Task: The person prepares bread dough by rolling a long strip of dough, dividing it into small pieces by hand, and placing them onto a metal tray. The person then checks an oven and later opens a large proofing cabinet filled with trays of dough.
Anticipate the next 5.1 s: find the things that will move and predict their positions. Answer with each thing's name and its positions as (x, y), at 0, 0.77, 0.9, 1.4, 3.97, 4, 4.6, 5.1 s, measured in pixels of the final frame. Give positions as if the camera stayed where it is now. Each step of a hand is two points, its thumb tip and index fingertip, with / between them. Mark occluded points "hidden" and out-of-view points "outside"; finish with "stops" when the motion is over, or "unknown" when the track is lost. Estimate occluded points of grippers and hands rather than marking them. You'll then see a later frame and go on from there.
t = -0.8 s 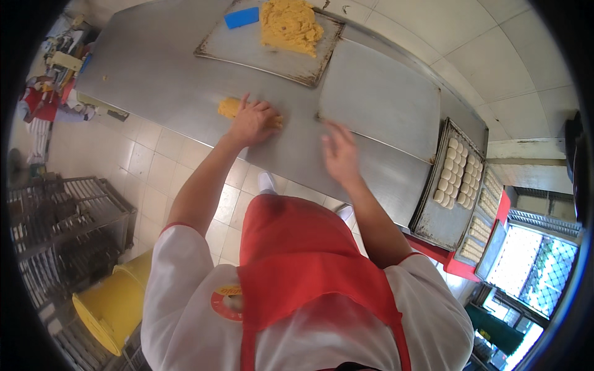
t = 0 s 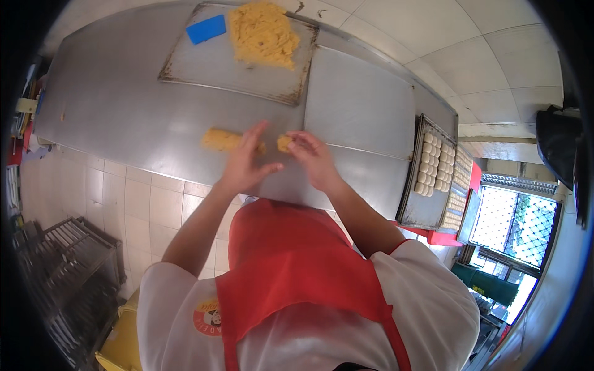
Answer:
rolled strip of yellow dough: (230, 141) (246, 148) (246, 148) (246, 148) hidden hidden hidden hidden
small piece of yellow dough: (285, 144) (294, 128) (294, 128) (294, 128) hidden hidden hidden hidden
left hand: (278, 154)/(271, 128) (342, 193)/(345, 180) (359, 215)/(365, 203) (435, 313)/(439, 310) (474, 169)/(470, 167) (474, 166)/(470, 164) (497, 86)/(494, 83) (471, 85)/(469, 87)
right hand: (288, 145)/(287, 137) (369, 230)/(368, 224) (368, 258)/(369, 252) (367, 302)/(365, 301) (504, 162)/(502, 160) (504, 158)/(502, 156) (487, 150)/(486, 153) (497, 77)/(496, 77)

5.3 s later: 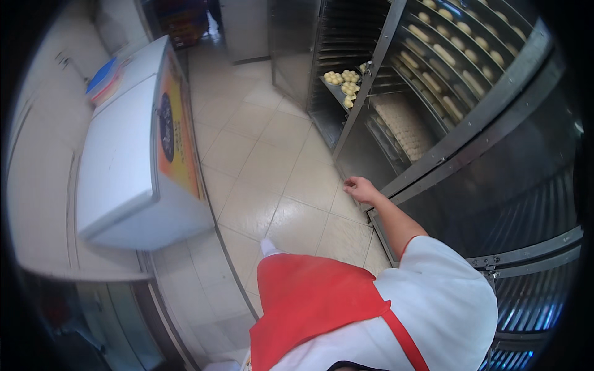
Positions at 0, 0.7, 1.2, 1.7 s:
steel and glass proofing cabinet door: (422, 102) (419, 90) (436, 105) (428, 177)
steel proofing cabinet door: (293, 51) (293, 51) (293, 51) (310, 10)
left hand: (265, 330)/(266, 333) (213, 84)/(213, 86) (253, 11)/(251, 7) (252, 20)/(254, 17)
right hand: (344, 185)/(345, 180) (364, 82)/(362, 86) (371, 102)/(367, 99) (316, 167)/(317, 174)

